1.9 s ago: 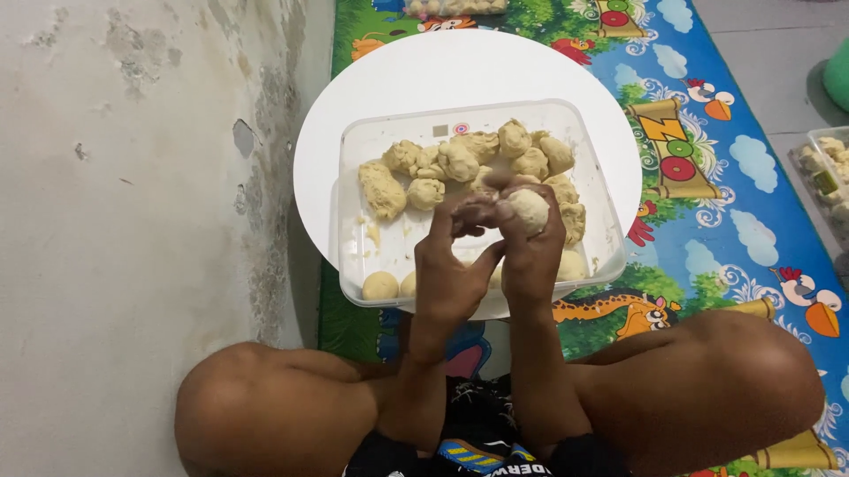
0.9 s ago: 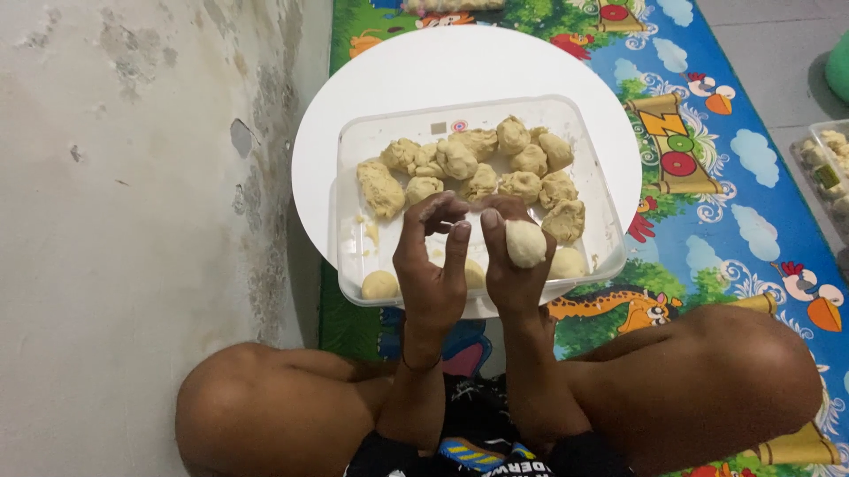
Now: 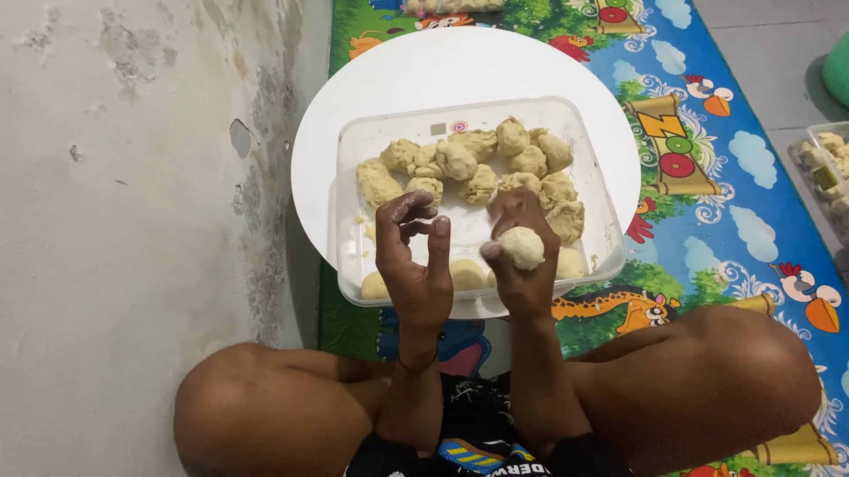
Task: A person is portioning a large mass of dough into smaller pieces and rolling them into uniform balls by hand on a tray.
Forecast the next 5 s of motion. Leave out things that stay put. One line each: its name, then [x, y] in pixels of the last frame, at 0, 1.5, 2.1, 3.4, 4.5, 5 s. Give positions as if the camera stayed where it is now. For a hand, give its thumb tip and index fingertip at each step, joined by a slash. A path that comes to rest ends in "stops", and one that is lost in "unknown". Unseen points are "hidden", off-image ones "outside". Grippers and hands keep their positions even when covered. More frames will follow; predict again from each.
pale yellow dough piece: [521, 248] [495, 241] [473, 205] [473, 201] [484, 215] [473, 221]
left hand: [439, 217]/[426, 195] [513, 260]/[503, 226] [449, 216]/[457, 183] [474, 219]/[453, 190] [433, 220]/[477, 207] [406, 212]/[459, 204]
right hand: [483, 241]/[493, 243] [483, 227]/[498, 231] [460, 253]/[499, 162] [495, 206]/[494, 183] [475, 219]/[486, 217] [503, 213]/[479, 210]

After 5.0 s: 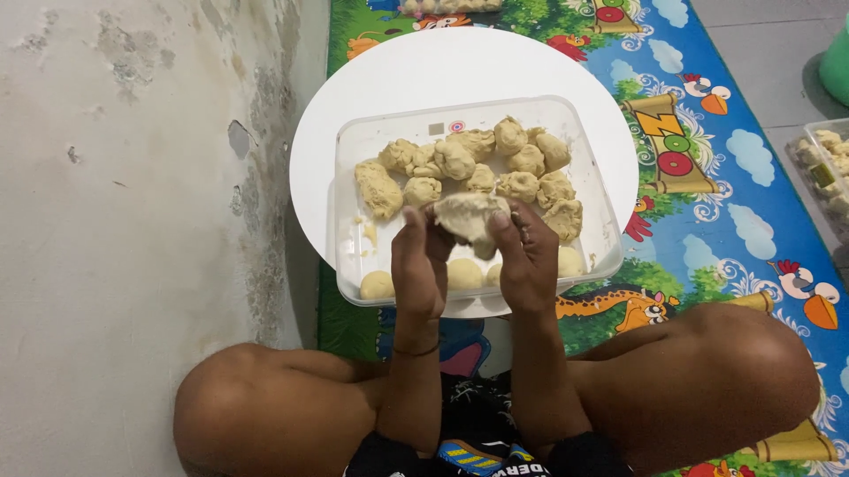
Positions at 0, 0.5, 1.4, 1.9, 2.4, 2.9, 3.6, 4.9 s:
pale yellow dough piece: [471, 219] [480, 195] [490, 236] [497, 244] [474, 225] [428, 236] hidden hidden
left hand: [404, 210]/[457, 202] [485, 220]/[466, 186] [477, 243]/[477, 226] [465, 238]/[480, 214] [490, 248]/[468, 195] [401, 213]/[416, 217] [397, 204]/[429, 201] [427, 200]/[468, 193]
right hand: [501, 210]/[477, 208] [489, 213]/[498, 192] [506, 237]/[502, 208] [536, 215]/[510, 225] [497, 233]/[493, 210] [441, 252]/[446, 183] [420, 283]/[391, 223] [459, 267]/[455, 215]

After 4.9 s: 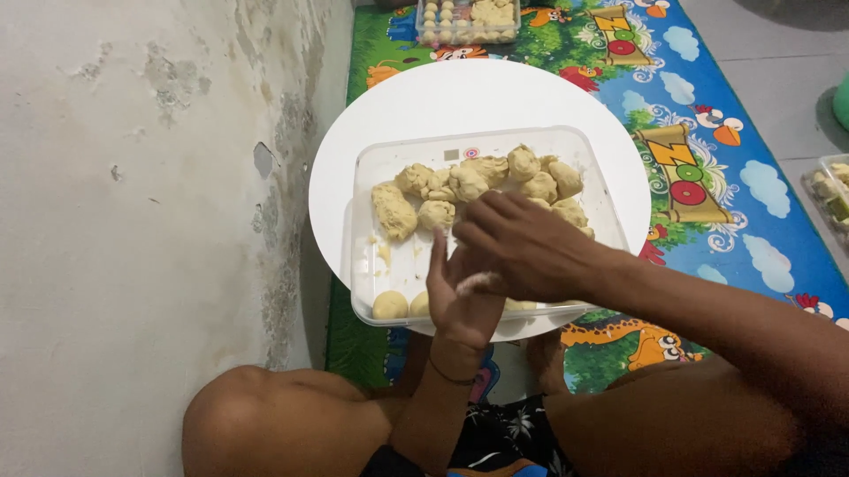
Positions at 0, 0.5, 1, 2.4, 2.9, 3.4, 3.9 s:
left hand: [439, 224]/[480, 219] [409, 226]/[444, 236] [409, 231]/[435, 226] [389, 248]/[447, 237] [390, 251]/[431, 260] [378, 244]/[438, 243] [396, 231]/[441, 235]
right hand: [468, 291]/[466, 240] [474, 336]/[432, 280] [519, 219]/[492, 146] [611, 145]/[502, 134] [459, 383]/[411, 318] [491, 221]/[457, 187] [486, 213]/[480, 174]

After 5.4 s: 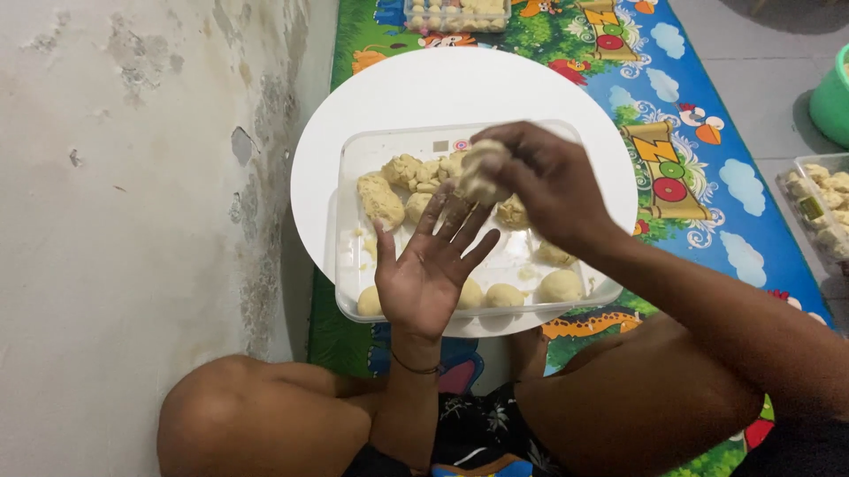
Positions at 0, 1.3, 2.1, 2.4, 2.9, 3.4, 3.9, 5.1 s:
pale yellow dough piece: [484, 172] [470, 214] [430, 252] [426, 278] [460, 205] [505, 143] [500, 157] [446, 251]
left hand: [374, 220]/[447, 186] [409, 227]/[428, 196] [390, 227]/[428, 221] [376, 239]/[420, 274] [356, 246]/[442, 207] [377, 230]/[457, 185] [361, 242]/[438, 179] [438, 246]/[442, 238]
right hand: [485, 161]/[474, 141] [446, 225]/[442, 188] [459, 212]/[433, 200] [451, 232]/[429, 214] [472, 221]/[439, 175] [506, 156]/[509, 114] [506, 150]/[498, 144] [450, 261]/[442, 251]

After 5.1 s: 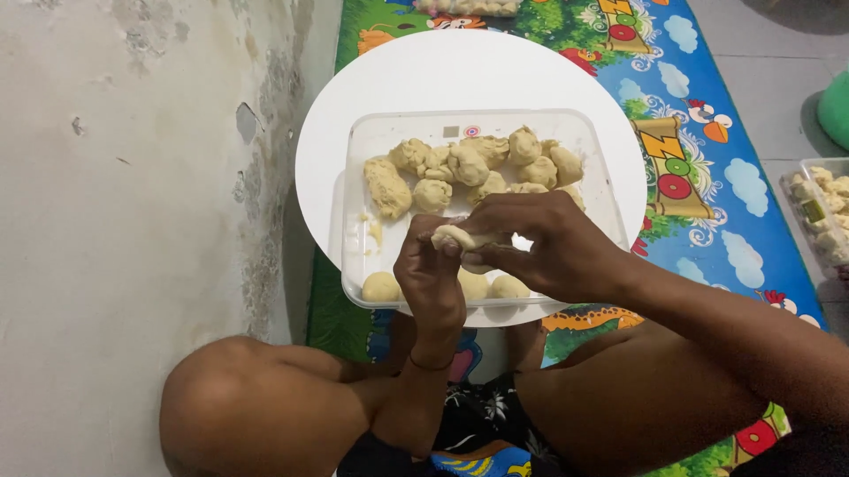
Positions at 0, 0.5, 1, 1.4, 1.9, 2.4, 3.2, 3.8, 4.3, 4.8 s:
pale yellow dough piece: [462, 242] [504, 195] [505, 190] [503, 190] [501, 195] [487, 213] [486, 212] [497, 186] stops
left hand: [452, 237]/[456, 229] [393, 248]/[471, 190] [455, 237]/[457, 246] [442, 233]/[452, 244] [442, 227]/[438, 228] [451, 224]/[444, 213] [482, 232]/[469, 207] [460, 224]/[430, 204] [478, 234]/[453, 211] [456, 215]/[453, 191]
right hand: [467, 253]/[460, 242] [511, 198]/[503, 186] [507, 197]/[503, 181] [505, 194]/[499, 179] [503, 198]/[498, 182] [489, 216]/[484, 203] [493, 238]/[477, 205] [501, 208]/[501, 172] stops

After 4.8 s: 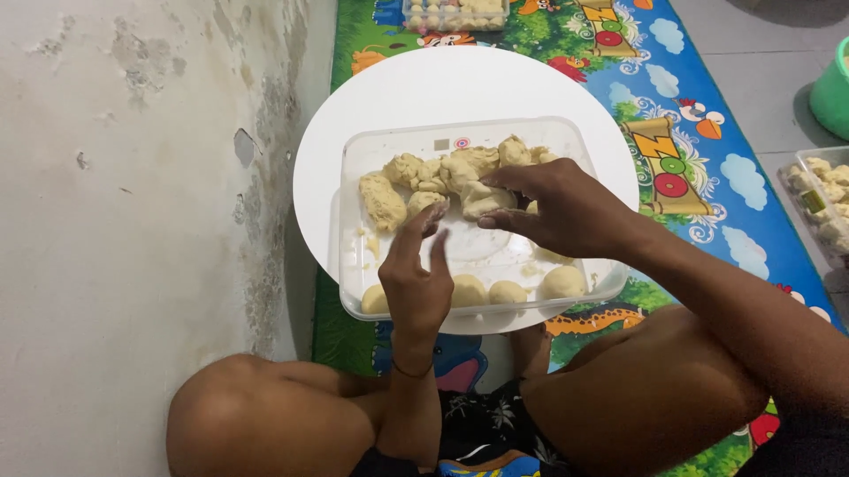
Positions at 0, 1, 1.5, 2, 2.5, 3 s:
pale yellow dough piece: [486, 200] [486, 208] [487, 201] [469, 198] [473, 193] [480, 210]
left hand: [446, 226]/[441, 203] [479, 250]/[458, 232] [443, 227]/[452, 225] [423, 230]/[431, 214] [434, 232]/[426, 217] [432, 238]/[424, 199]
right hand: [489, 217]/[488, 187] [487, 225]/[485, 194] [491, 218]/[486, 188] [471, 218]/[465, 184] [479, 212]/[471, 180] [481, 231]/[471, 196]

